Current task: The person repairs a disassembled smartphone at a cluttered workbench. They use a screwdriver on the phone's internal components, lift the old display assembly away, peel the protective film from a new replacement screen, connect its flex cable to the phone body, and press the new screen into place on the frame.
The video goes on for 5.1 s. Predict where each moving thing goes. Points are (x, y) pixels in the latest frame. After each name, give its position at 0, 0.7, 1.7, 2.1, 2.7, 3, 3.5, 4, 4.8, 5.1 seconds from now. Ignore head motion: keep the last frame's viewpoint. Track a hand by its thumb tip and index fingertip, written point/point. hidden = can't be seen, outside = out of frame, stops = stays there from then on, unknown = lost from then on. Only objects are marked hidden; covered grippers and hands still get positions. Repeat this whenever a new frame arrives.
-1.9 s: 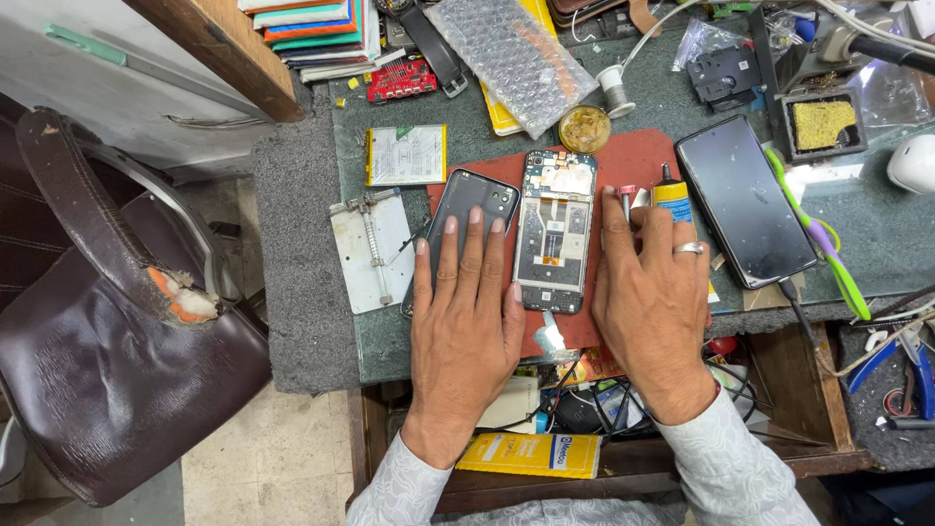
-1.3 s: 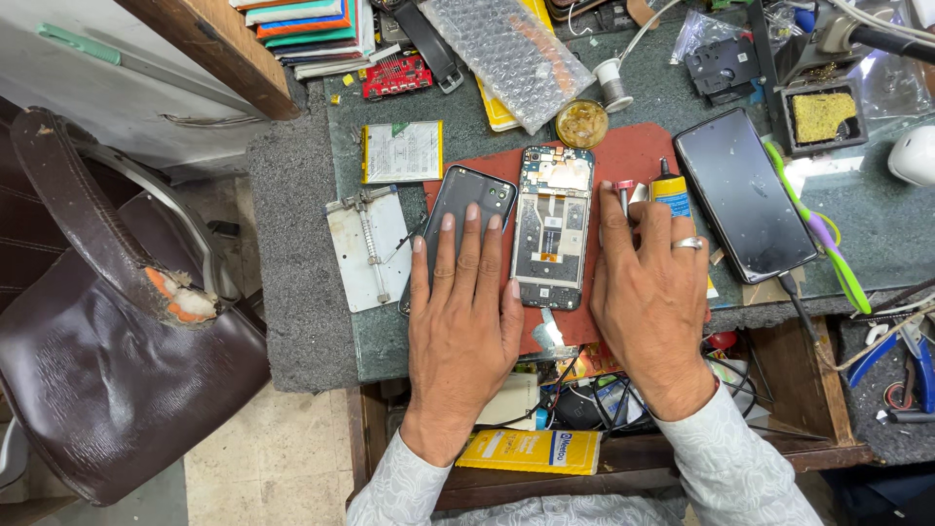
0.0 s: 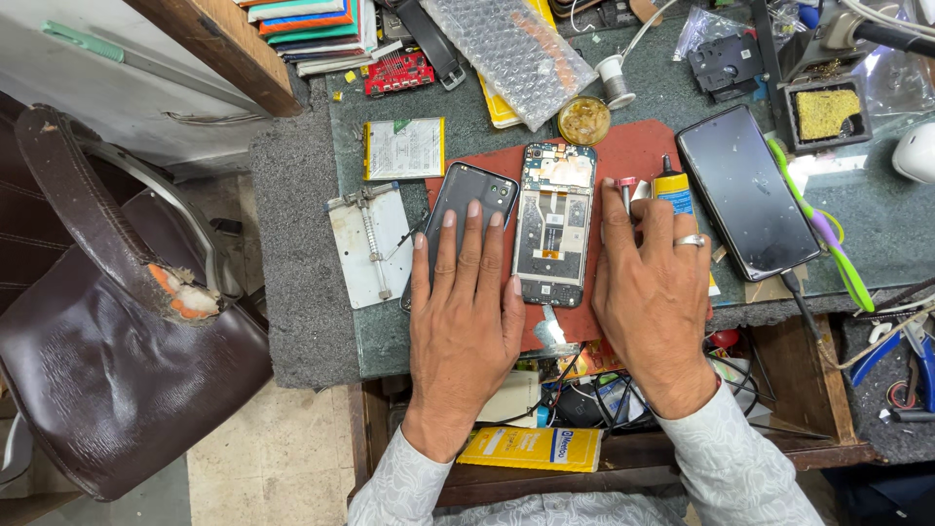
small screwdriver with red cap: (628, 207) (628, 207) (662, 215) (634, 247) (637, 266) (612, 260) (585, 271) stops
left hand: (514, 282)/(492, 218) (515, 284)/(493, 219) (523, 281)/(493, 235) (548, 291)/(540, 275) (456, 279)/(450, 251) (473, 285)/(466, 259) (552, 306)/(551, 267) stops
right hand: (613, 249)/(613, 186) (616, 248)/(613, 184) (663, 227)/(663, 165) (642, 261)/(654, 194) (618, 276)/(674, 214) (599, 273)/(627, 209) (585, 276)/(595, 228) (584, 272)/(579, 227) (609, 281)/(573, 244) (610, 277)/(583, 240)

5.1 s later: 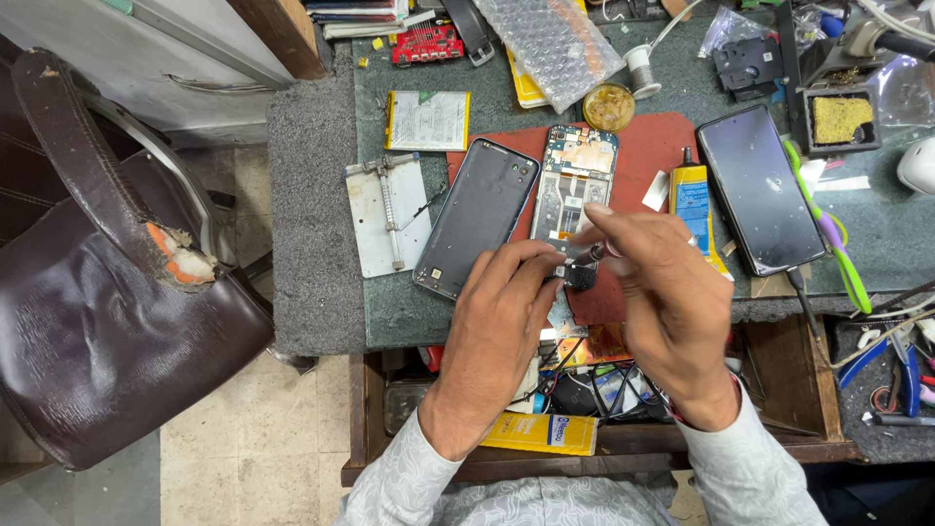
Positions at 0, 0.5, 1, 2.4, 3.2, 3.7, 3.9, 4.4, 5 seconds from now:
small screwdriver with red cap: (593, 254) (603, 252) (633, 249) (637, 257) (608, 257) (575, 263) (593, 258) (595, 249) (598, 247)
right hand: (622, 265)/(601, 224) (611, 256)/(624, 197) (631, 256)/(668, 218) (627, 259)/(668, 215) (605, 255)/(621, 217) (618, 279)/(569, 230) (599, 261)/(590, 223) (623, 257)/(605, 218) (623, 257)/(607, 218)

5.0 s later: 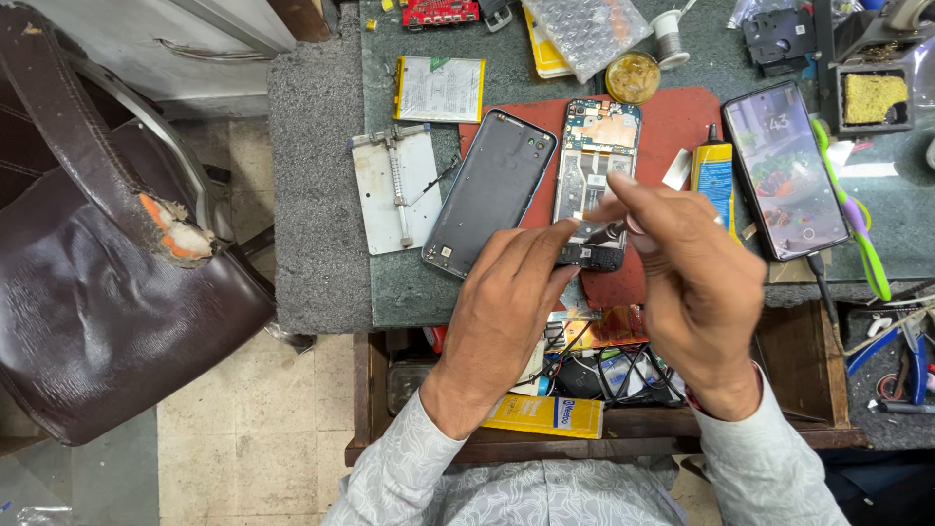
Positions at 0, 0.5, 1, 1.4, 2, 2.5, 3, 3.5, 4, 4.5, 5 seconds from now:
small screwdriver with red cap: (615, 228) (615, 229) (665, 233) (658, 237) (667, 246) (608, 233) (589, 231) (575, 231) (573, 242) (567, 240) (571, 230)
left hand: (574, 277)/(571, 220) (574, 276)/(570, 217) (570, 268)/(570, 250) (565, 264)/(570, 246) (538, 250)/(533, 250) (484, 238)/(476, 223) (489, 247)/(484, 227) (502, 255)/(508, 221) (548, 265)/(537, 235) stops
right hand: (639, 239)/(626, 197) (622, 237)/(626, 173) (649, 234)/(717, 177) (645, 242)/(710, 175) (648, 247)/(717, 201) (598, 236)/(629, 186) (567, 239)/(592, 198) (580, 239)/(563, 197) (609, 247)/(566, 200) (592, 234)/(565, 194) (599, 254)/(575, 186)

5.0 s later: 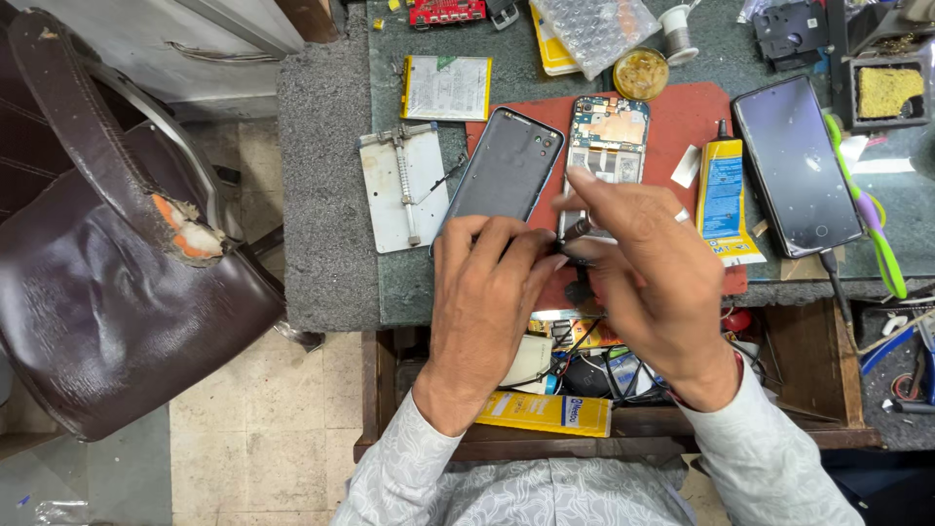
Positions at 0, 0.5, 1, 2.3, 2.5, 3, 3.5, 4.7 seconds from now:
small screwdriver with red cap: (579, 228) (622, 224) (606, 234) (575, 248) (582, 244) (585, 242) (570, 250) (643, 241)
left hand: (557, 264)/(546, 237) (552, 257)/(553, 242) (494, 241)/(491, 212) (556, 266)/(549, 244) (554, 269)/(552, 238) (556, 269)/(552, 241) (555, 268)/(551, 237) (505, 245)/(506, 222)
right hand: (607, 251)/(583, 184) (617, 229)/(659, 170) (603, 240)/(610, 184) (573, 270)/(560, 226) (600, 233)/(577, 197) (620, 257)/(577, 210) (595, 250)/(570, 217) (637, 246)/(673, 191)

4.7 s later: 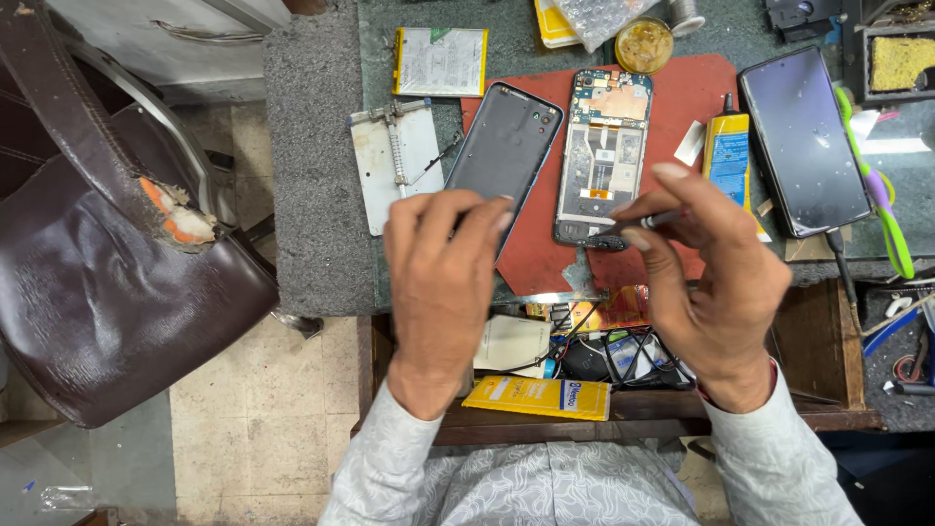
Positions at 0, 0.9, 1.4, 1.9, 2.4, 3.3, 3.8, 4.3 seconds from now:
small screwdriver with red cap: (644, 222) (608, 233) (592, 240) (599, 230) (600, 233) (660, 229) (629, 242) (634, 236)
left hand: (502, 227)/(503, 204) (568, 262)/(568, 228) (570, 258)/(574, 223) (568, 256)/(569, 225) (569, 259)/(569, 227) (472, 234)/(473, 208) (566, 253)/(575, 220) (592, 259)/(616, 219)
right hand: (638, 227)/(676, 169) (626, 249)/(602, 210) (627, 241)/(583, 200) (650, 251)/(602, 188) (615, 240)/(603, 175) (645, 236)/(680, 172) (619, 251)/(630, 205) (660, 241)/(631, 193)

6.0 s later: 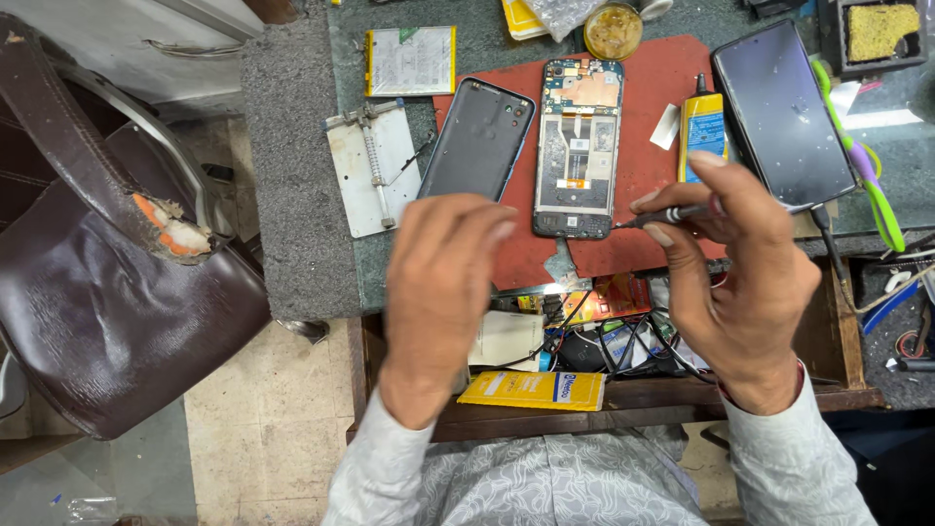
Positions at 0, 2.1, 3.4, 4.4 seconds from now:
small screwdriver with red cap: (669, 215) (631, 233) (686, 218) (684, 228)
right hand: (656, 218)/(708, 155) (655, 233)/(632, 190) (680, 215)/(706, 203) (685, 258)/(645, 215)

